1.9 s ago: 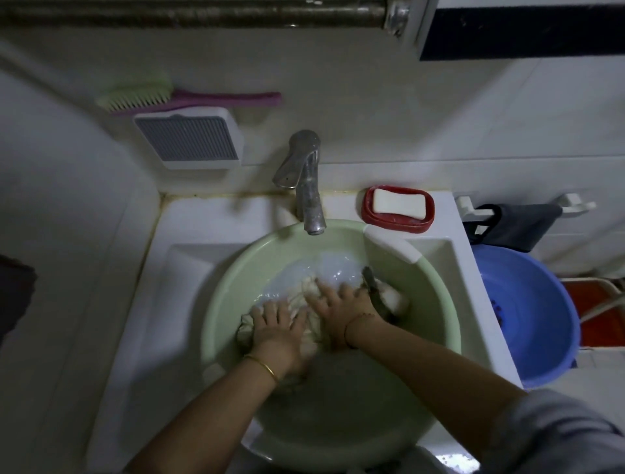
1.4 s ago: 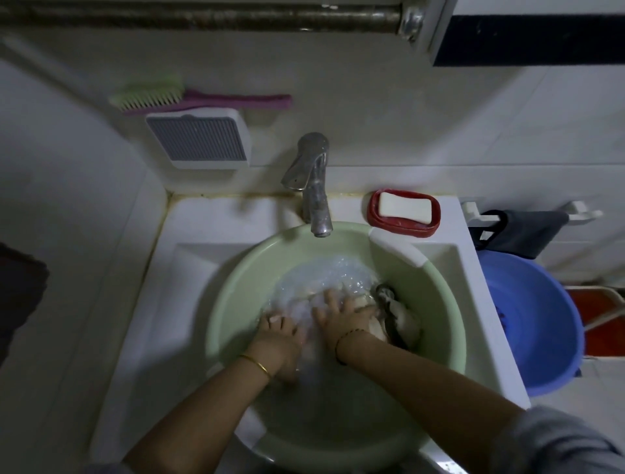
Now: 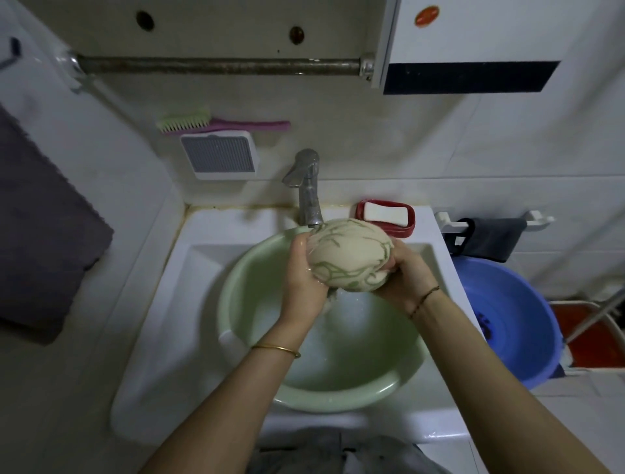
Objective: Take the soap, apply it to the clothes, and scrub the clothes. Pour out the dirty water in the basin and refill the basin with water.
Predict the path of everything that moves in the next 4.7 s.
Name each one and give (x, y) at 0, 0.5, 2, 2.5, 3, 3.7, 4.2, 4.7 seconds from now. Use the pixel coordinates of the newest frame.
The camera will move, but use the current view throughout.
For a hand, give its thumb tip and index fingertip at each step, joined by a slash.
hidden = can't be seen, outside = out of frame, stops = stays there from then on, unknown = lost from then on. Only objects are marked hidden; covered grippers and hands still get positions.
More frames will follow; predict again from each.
cream garment with green pattern: (349, 255) (348, 273) (318, 293) (302, 295) (304, 304) (317, 299) stops
light green plastic basin: (325, 318) (325, 318) (325, 318) (325, 316) (350, 311) (383, 308) (401, 310) (421, 316)
left hand: (329, 257)/(324, 234) (342, 262)/(334, 242) (312, 254)/(316, 259) (309, 250)/(302, 250) (313, 262)/(305, 256) (326, 259)/(314, 250) (324, 258)/(314, 254) (329, 258)/(320, 254)
right hand: (380, 270)/(355, 236) (364, 245)/(327, 259) (335, 251)/(333, 251) (418, 284)/(410, 252) (424, 256)/(420, 217) (411, 217)/(417, 190) (393, 213)/(386, 180) (393, 220)/(377, 182)

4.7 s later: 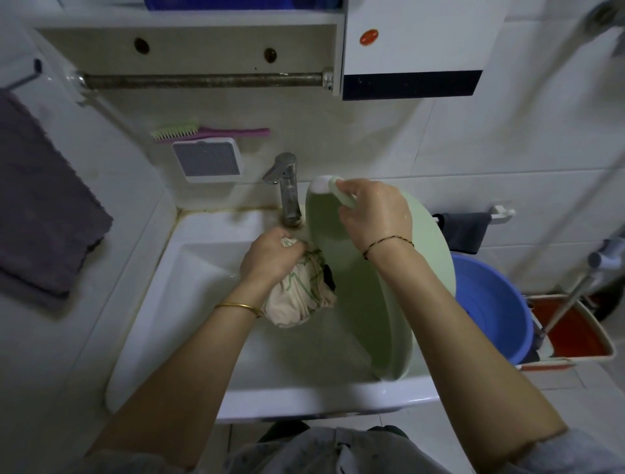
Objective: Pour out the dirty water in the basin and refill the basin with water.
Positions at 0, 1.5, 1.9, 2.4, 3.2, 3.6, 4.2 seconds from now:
cream garment with green pattern: (298, 286) (302, 326) (273, 300) (273, 300) (273, 300) (273, 300) (273, 310)
light green plastic basin: (376, 279) (305, 297) (310, 300) stops
left hand: (303, 242)/(296, 239) (322, 288)/(308, 291) (266, 177)/(275, 184) (267, 164)/(278, 174) (273, 155)/(283, 168) (272, 154)/(287, 167) (280, 306)/(271, 280)
right hand: (352, 202)/(338, 171) (358, 226)/(357, 212) (315, 242)/(309, 235) (326, 250)/(320, 245) (323, 247)/(317, 243) stops

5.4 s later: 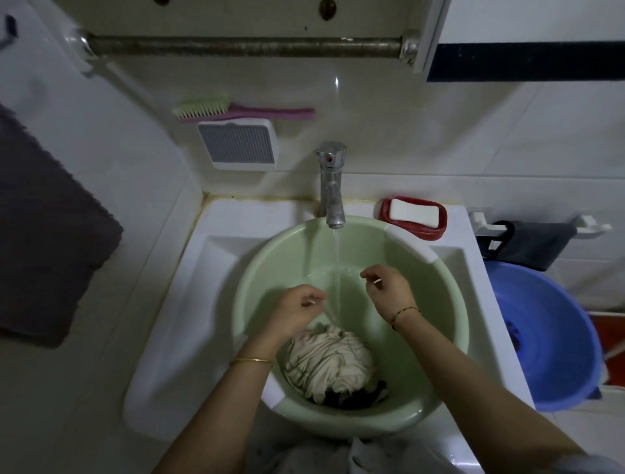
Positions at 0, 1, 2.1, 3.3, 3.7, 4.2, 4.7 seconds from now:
left hand: (318, 305)/(322, 297) (300, 308)/(310, 300) (299, 310)/(309, 305) stops
right hand: (372, 281)/(362, 275) (368, 298)/(360, 293) stops

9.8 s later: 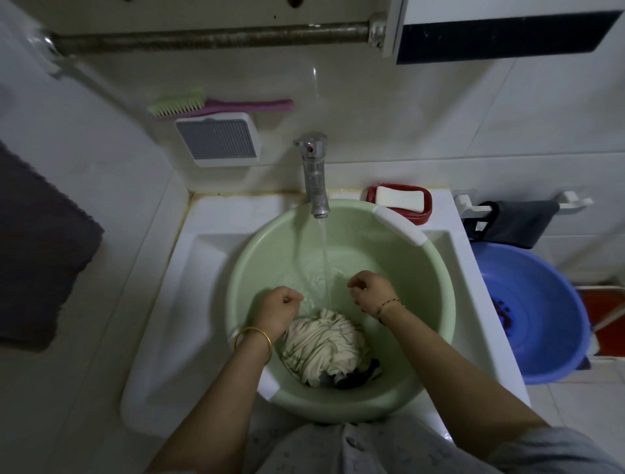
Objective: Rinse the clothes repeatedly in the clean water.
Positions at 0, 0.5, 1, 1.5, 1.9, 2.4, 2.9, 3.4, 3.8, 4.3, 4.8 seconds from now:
cream garment with green pattern: (324, 348) (327, 347) (319, 324) (338, 299) (331, 291) (319, 295) (321, 304) (329, 303) (313, 293) (310, 288) (308, 285)
left hand: (294, 303)/(302, 301) (329, 370)/(324, 320) (297, 292)/(302, 288) (338, 285)/(336, 265) (294, 245)/(297, 257) (294, 234)/(297, 245) (335, 245)/(329, 247) (330, 272)/(316, 256) (316, 237)/(316, 240) (297, 242)/(293, 239) (299, 227)/(299, 221)
right hand: (355, 287)/(348, 286) (354, 285)/(343, 283) (333, 311)/(332, 280) (327, 249)/(330, 258) (331, 248)/(333, 261) (354, 272)/(356, 264) (332, 298)/(340, 287) (346, 230)/(353, 233) (338, 251)/(332, 236) (331, 246)/(326, 227) (318, 260)/(322, 222)

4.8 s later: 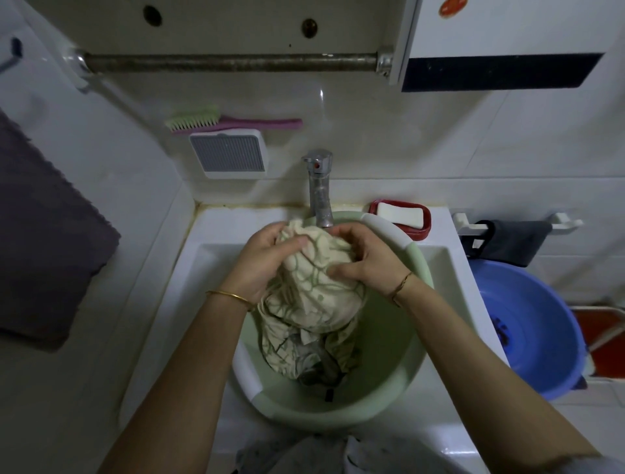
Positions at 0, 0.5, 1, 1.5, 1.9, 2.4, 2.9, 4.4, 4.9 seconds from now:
cream garment with green pattern: (312, 295) (311, 297) (312, 302) (296, 284) (318, 294) (314, 297) (326, 251) (331, 353) (336, 360)
left hand: (306, 239)/(307, 232) (279, 254)/(286, 217) (319, 246)/(316, 245) (291, 192)/(293, 194) (295, 287)/(279, 246) (288, 250)/(289, 252) (283, 205)/(292, 187) (303, 345)/(298, 336) (314, 349)/(304, 329)
right hand: (324, 270)/(328, 235) (341, 267)/(338, 243) (332, 265)/(331, 237) (323, 300)/(326, 285) (361, 233)/(360, 244) (346, 295)/(361, 298) (371, 211)/(364, 208) (364, 346)/(353, 333) (336, 329)/(350, 327)

